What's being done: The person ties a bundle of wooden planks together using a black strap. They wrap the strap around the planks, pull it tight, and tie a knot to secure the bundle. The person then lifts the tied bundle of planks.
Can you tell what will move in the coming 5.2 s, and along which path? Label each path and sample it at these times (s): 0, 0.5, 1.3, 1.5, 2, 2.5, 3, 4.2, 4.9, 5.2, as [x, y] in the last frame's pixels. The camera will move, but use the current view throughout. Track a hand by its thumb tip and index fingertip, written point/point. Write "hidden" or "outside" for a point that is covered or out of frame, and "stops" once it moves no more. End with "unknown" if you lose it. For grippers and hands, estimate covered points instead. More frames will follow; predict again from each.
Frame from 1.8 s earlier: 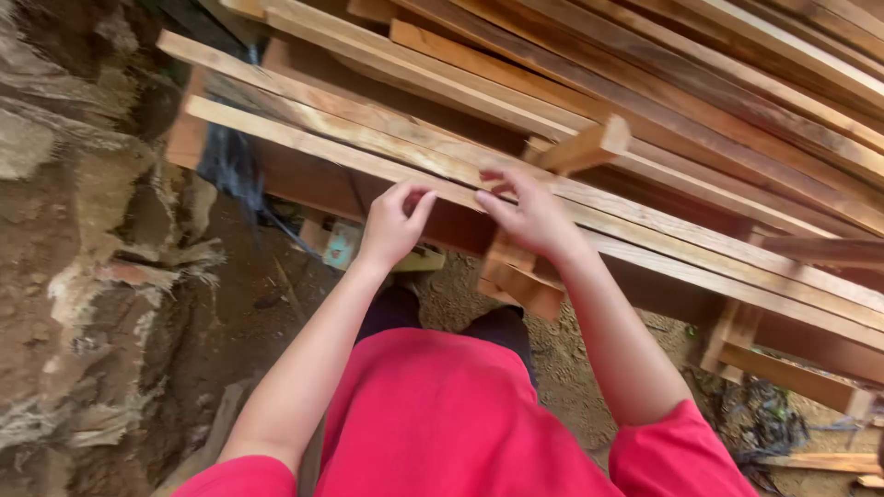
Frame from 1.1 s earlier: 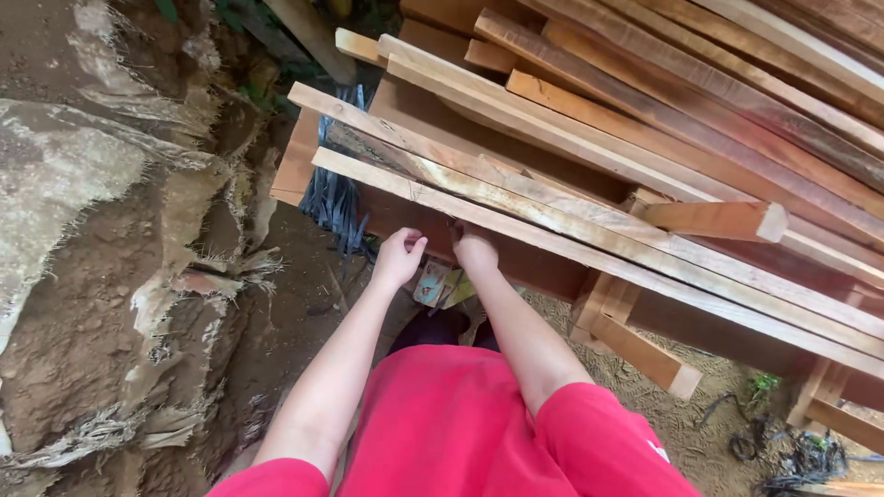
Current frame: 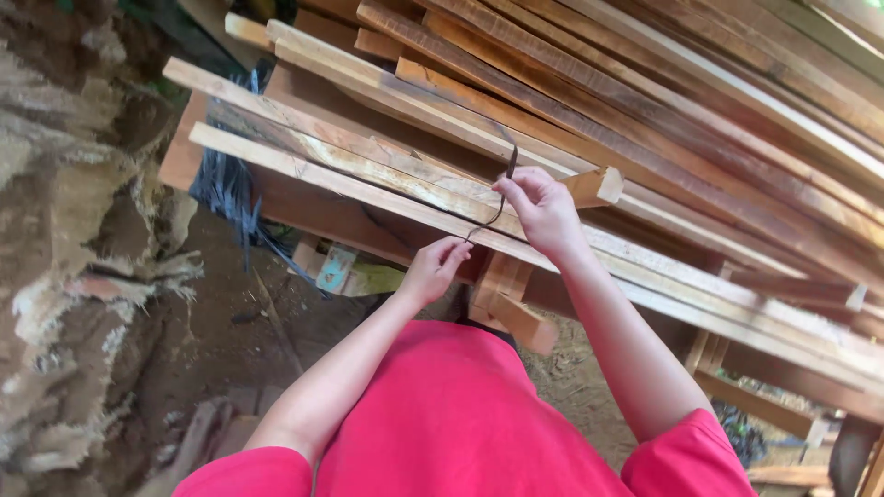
black plastic strap: [497, 210] [497, 174] [516, 272] [520, 269] [514, 275] [491, 221] [487, 212] [477, 191] [480, 182] [492, 172]
left hand: [466, 248]/[470, 255] [443, 244]/[453, 246] [436, 237]/[447, 232] [442, 240]/[445, 236] [455, 260]/[460, 261] [491, 243]/[493, 260] [492, 226]/[498, 234] [486, 201]/[498, 204] [503, 184]/[499, 184] [504, 172]/[497, 164]
right hand: [504, 184]/[498, 184] [488, 169]/[484, 164] [487, 198]/[489, 204] [493, 189]/[494, 198] [503, 212]/[497, 212] [503, 191]/[497, 197] [504, 147]/[490, 156] [492, 213]/[485, 209] [485, 204]/[482, 205] [486, 202]/[487, 212]

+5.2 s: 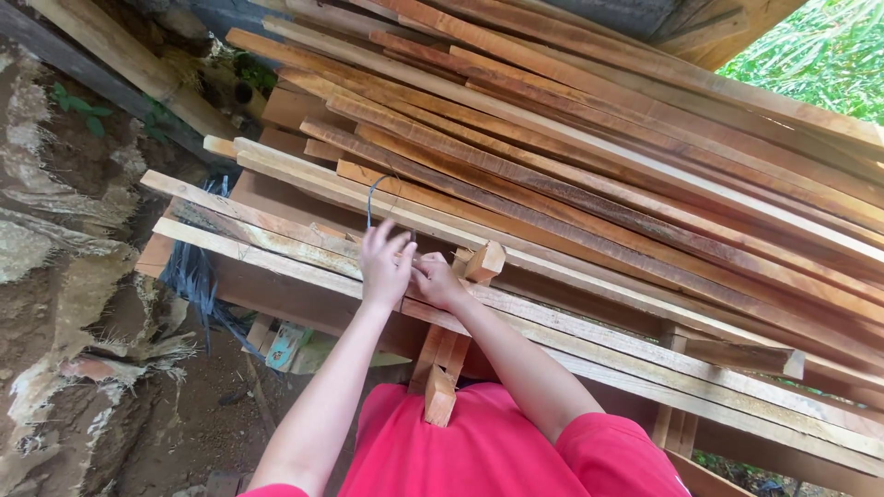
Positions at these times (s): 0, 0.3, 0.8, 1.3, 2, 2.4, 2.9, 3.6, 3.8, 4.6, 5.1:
black plastic strap: [410, 244] [402, 262] [405, 260] [399, 262] [406, 264] [405, 251] [404, 284] [410, 240] [405, 271] [409, 279] [403, 284]
left hand: [415, 244]/[411, 237] [404, 265]/[398, 263] [412, 263]/[411, 267] [410, 265]/[410, 262] [404, 254]/[411, 258] [410, 245]/[423, 260] [404, 292]/[405, 310] [415, 236]/[415, 267] [408, 277]/[405, 306] [411, 294]/[415, 314] [392, 288]/[396, 315]
right hand: [410, 271]/[412, 280] [407, 264]/[417, 281] [416, 247]/[412, 259] [415, 270]/[410, 258] [416, 255]/[409, 260] [422, 245]/[419, 261] [412, 251]/[419, 263] [417, 256]/[414, 263] [412, 253]/[414, 263] [415, 269]/[411, 263] [417, 258]/[409, 270]

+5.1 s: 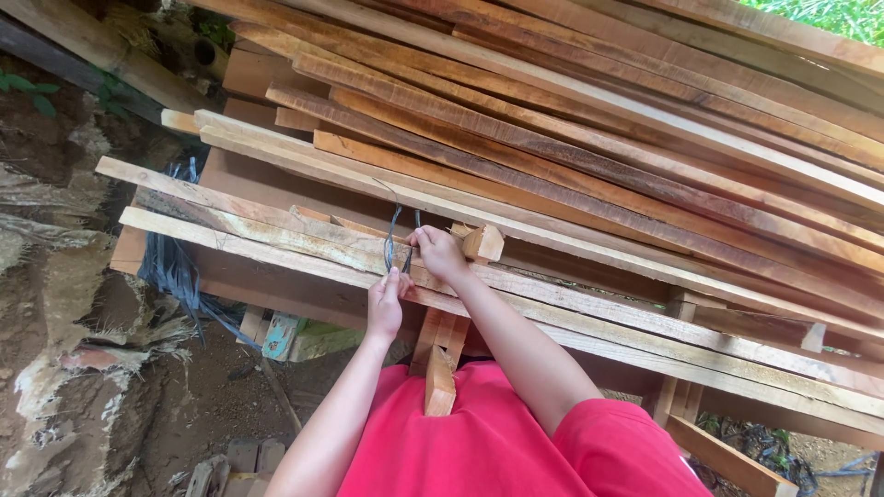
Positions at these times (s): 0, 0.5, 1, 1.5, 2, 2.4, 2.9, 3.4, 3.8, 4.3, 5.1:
black plastic strap: [405, 262] [409, 264] [404, 256] [403, 251] [406, 255] [408, 256] [407, 257] [405, 257] [405, 256] [402, 252] [410, 232]
left hand: [393, 269]/[400, 297] [418, 277]/[417, 309] [406, 204]/[407, 241] [407, 260]/[404, 294] [411, 273]/[407, 302] [412, 275]/[411, 304] [414, 275]/[413, 303] [409, 277]/[411, 304] [409, 277]/[412, 304] [396, 268]/[406, 293] [403, 234]/[409, 215]
right hand: [418, 233]/[410, 246] [407, 227]/[403, 238] [410, 235]/[408, 240] [413, 229]/[403, 234] [411, 242]/[410, 244] [418, 235]/[412, 247] [413, 232]/[404, 243] [399, 224]/[398, 227] [412, 244]/[410, 240] [407, 230]/[403, 227] [411, 233]/[406, 238]

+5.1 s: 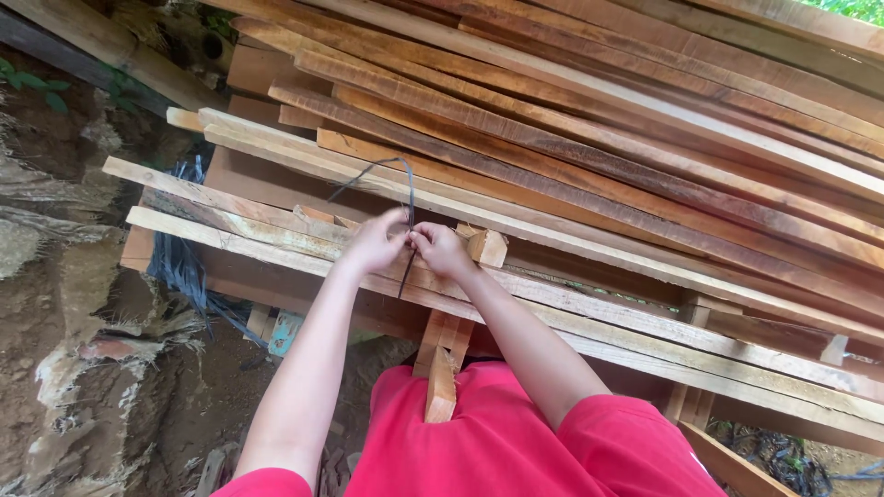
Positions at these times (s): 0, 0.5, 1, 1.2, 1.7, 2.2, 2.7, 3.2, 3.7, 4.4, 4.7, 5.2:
left hand: [403, 236]/[410, 217] [399, 247]/[398, 246] [404, 241]/[403, 241] [409, 242]/[406, 243] [407, 240]/[404, 243] [407, 238]/[405, 242] [403, 228]/[400, 232] [402, 223]/[398, 228] [402, 219]/[399, 224] [405, 216]/[400, 223] [402, 212]/[397, 220] [412, 250]/[404, 236]
right hand: [412, 235]/[407, 240] [413, 234]/[407, 239] [413, 244]/[413, 233] [414, 240]/[403, 236] [409, 254]/[415, 252] [413, 247]/[413, 242] [419, 254]/[426, 256] [423, 265]/[425, 264] [420, 260]/[421, 259] [426, 258]/[425, 261] [430, 269]/[428, 269] [418, 305]/[429, 258]

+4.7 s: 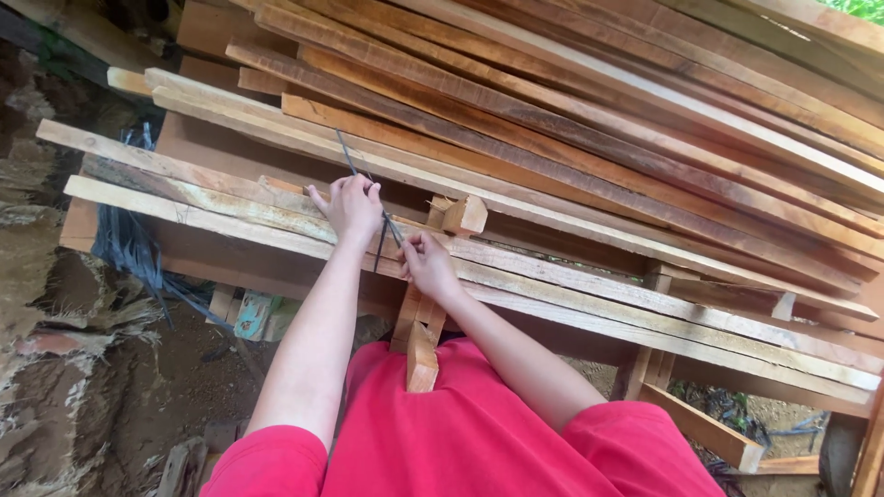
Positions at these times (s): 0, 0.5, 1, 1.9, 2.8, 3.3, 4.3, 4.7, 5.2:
black plastic strap: [387, 221] [371, 231] stops
black plastic strap: hidden hidden hidden hidden [205, 263] [215, 291] [357, 284] [529, 404] [543, 387]
bundle of pale wooden planks: [431, 260] [431, 261] [431, 255] [394, 254] [425, 270] stops
left hand: [376, 186]/[370, 194] [388, 224]/[379, 210] [389, 220]/[379, 208] [155, 257]/[157, 247] [135, 251]/[122, 231] [130, 266]/[139, 261] [373, 374]/[376, 384] [409, 422]/[405, 421] [561, 330]/[558, 326]
right hand: [407, 243]/[405, 244] [397, 280]/[406, 231] [396, 275]/[407, 230] [265, 262]/[264, 252] [217, 270]/[215, 267] [227, 311]/[224, 308] [405, 304]/[387, 289] [556, 333]/[532, 321] [525, 354]/[519, 358]

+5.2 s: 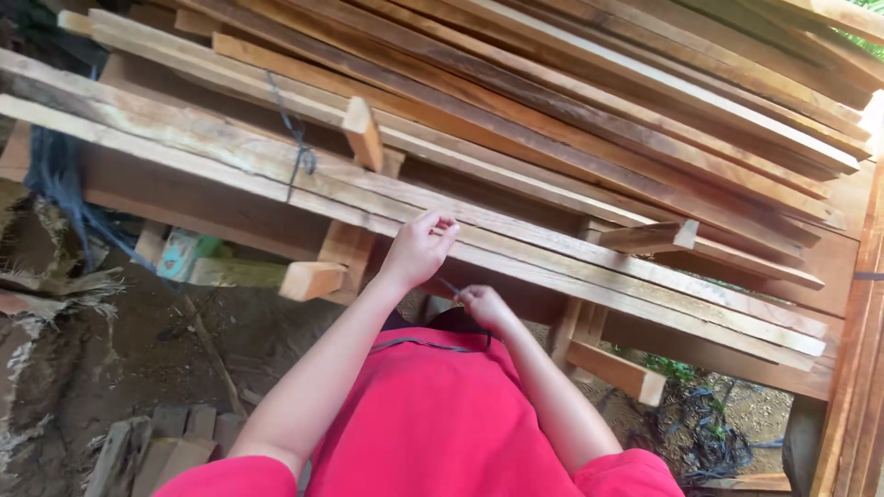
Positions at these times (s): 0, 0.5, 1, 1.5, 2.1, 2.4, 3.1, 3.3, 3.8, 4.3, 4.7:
black plastic strap: [477, 329] [491, 276] [505, 225] [522, 206] [523, 216] [531, 216] [538, 242] [527, 239] [525, 223] [518, 221] [529, 215]
left hand: [455, 231]/[455, 230] [489, 205]/[478, 215] [523, 214]/[489, 218] [529, 217]/[522, 227] [534, 226]/[524, 230] [532, 226]/[522, 230] [531, 221]/[524, 237] [525, 221]/[519, 235] [527, 218]/[524, 232] [520, 210]/[525, 222] [537, 213]/[544, 216]
right hand: [459, 296]/[455, 301] [486, 278]/[475, 284] [480, 288]/[477, 289] [489, 283]/[477, 300] [505, 271]/[490, 296] [527, 274]/[519, 292] [570, 205]/[553, 215] [559, 183]/[547, 188] [541, 222]/[533, 231] [520, 233]/[523, 230] [519, 225]/[518, 232]

